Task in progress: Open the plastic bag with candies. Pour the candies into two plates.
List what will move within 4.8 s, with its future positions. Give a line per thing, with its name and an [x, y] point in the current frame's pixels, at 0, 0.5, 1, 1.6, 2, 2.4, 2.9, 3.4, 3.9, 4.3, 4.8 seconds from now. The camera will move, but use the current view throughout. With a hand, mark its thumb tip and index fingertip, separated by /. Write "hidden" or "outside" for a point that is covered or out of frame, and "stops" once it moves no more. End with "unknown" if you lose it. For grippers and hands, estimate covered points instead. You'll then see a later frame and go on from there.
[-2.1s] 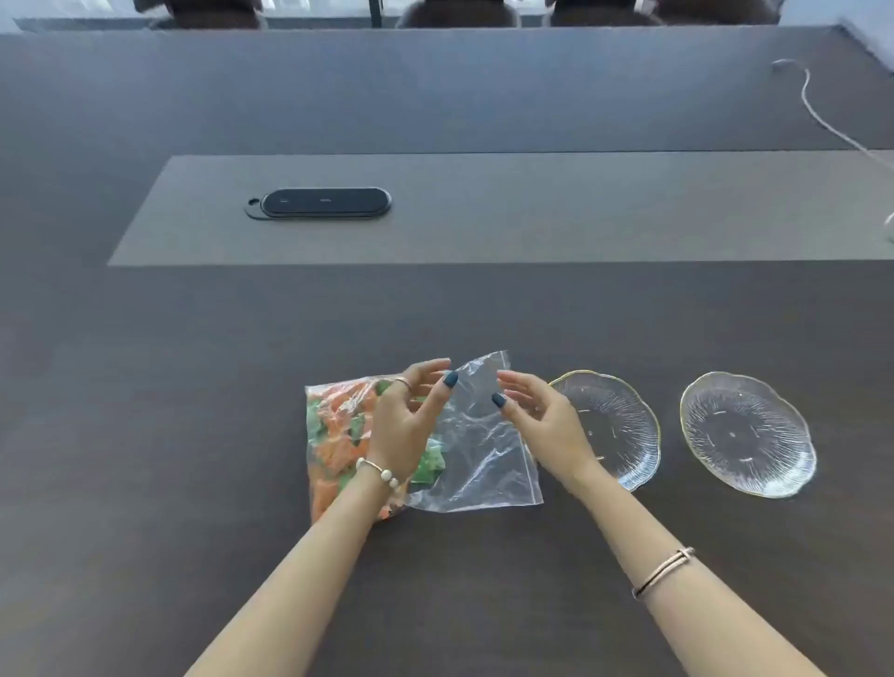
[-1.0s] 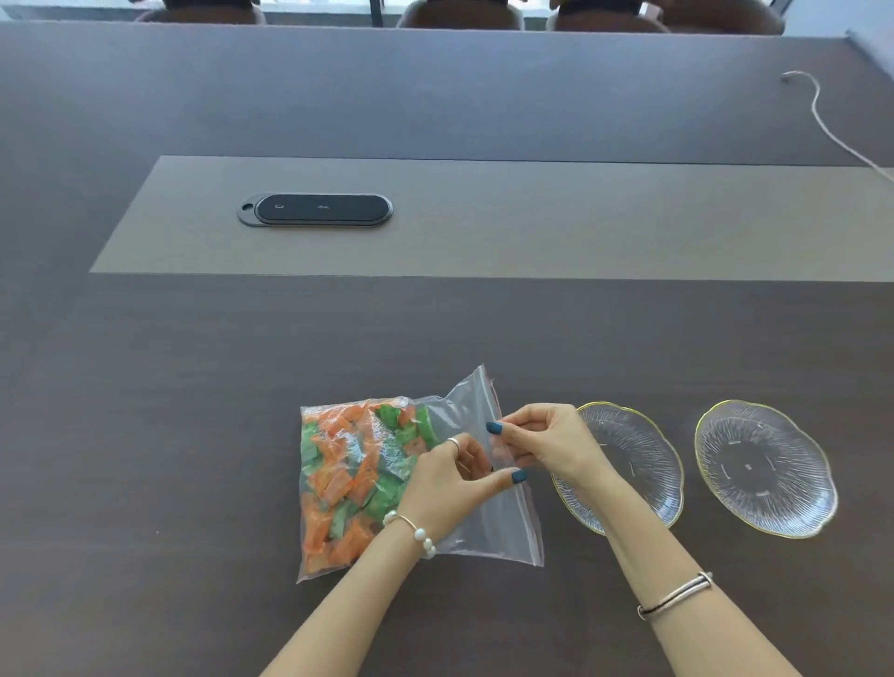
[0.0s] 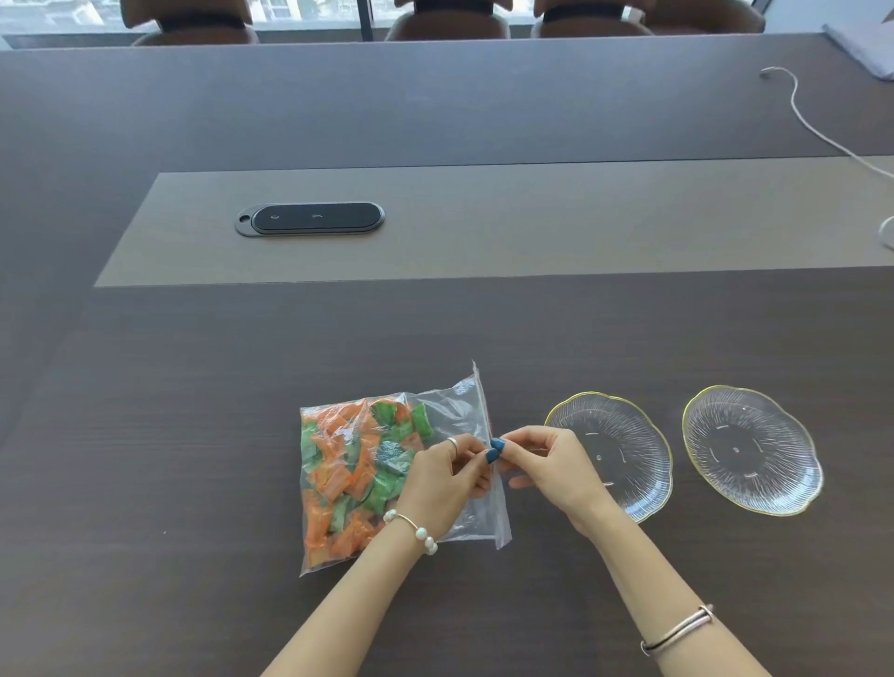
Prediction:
clear plastic zip bag: [408, 475] [417, 464] [421, 468] [428, 466] [470, 453] [570, 453] [625, 443] [618, 447] [562, 450] [547, 448] [570, 436]
left hand: [490, 453]/[496, 465] [409, 414]/[411, 431] [475, 426]/[479, 437] [324, 454]/[328, 462] [353, 414]/[371, 427] [447, 374]/[466, 382] [529, 347]/[543, 357] [493, 368]/[501, 376] [409, 387]/[424, 396] [404, 391]/[419, 401] [441, 347]/[455, 366]
right hand: [497, 444]/[491, 450] [552, 447]/[550, 461] [529, 407]/[536, 405] [513, 406]/[501, 419] [596, 380]/[580, 386] [664, 403]/[647, 411] [690, 395]/[671, 399] [689, 377]/[671, 388] [665, 362]/[648, 371] [653, 366]/[632, 373] [691, 377]/[667, 384]

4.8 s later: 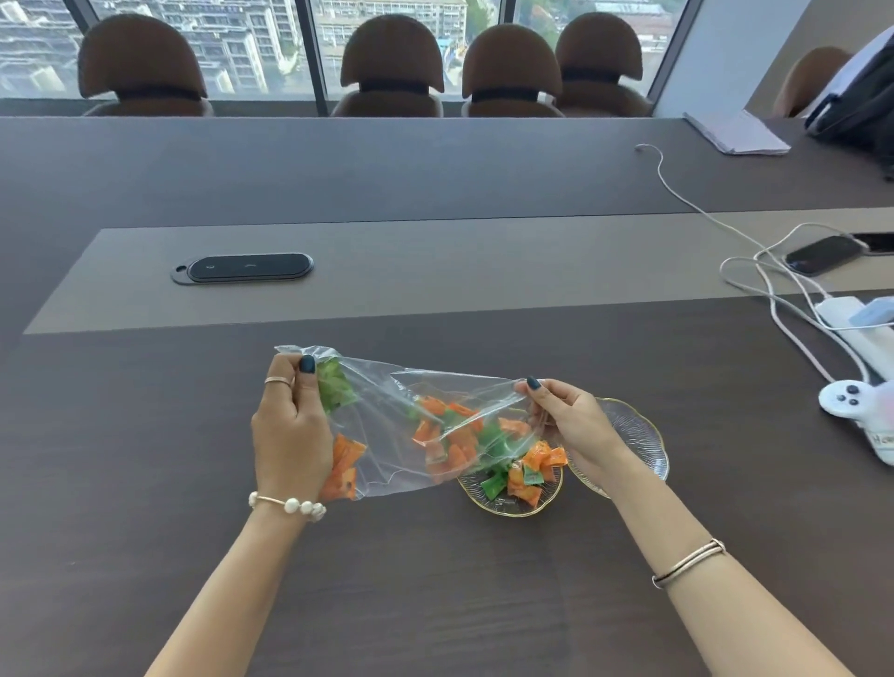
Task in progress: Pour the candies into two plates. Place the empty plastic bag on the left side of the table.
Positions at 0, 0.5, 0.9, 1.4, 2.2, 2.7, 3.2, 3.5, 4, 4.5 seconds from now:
clear plastic zip bag: [412, 426] [425, 425] [501, 425] [561, 423] [568, 422] [571, 407] [553, 373] [497, 378] [352, 397] [268, 442]
left hand: [305, 359]/[319, 375] [308, 389]/[323, 398] [412, 399]/[421, 412] [564, 350]/[562, 350] [574, 339]/[580, 338] [607, 302]/[607, 318] [615, 248]/[621, 255] [469, 296]/[491, 292] [240, 386]/[260, 379] [160, 448]/[139, 448]
right hand: [527, 383]/[511, 390] [553, 353]/[536, 360] [648, 354]/[633, 361] [671, 416]/[672, 419] [661, 430]/[661, 441] [661, 413]/[660, 425] [661, 386]/[655, 395] [637, 367]/[631, 381] [453, 348]/[457, 352] [339, 392]/[354, 363]

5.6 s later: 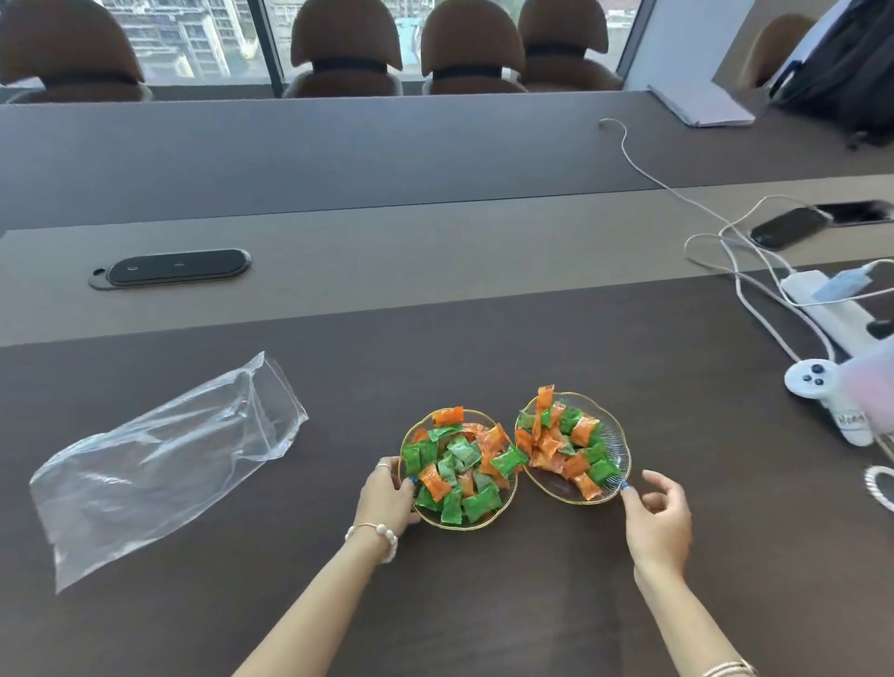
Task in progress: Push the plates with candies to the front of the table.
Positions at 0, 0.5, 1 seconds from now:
gold-rimmed glass plate: [458, 469] [458, 427] [404, 263]
gold-rimmed glass plate: [573, 448] [564, 415] [503, 255]
left hand: [409, 479]/[411, 464] [406, 447]/[408, 427] [368, 292]/[363, 281]
right hand: [625, 486]/[637, 476] [608, 446]/[604, 429] [536, 272]/[537, 267]

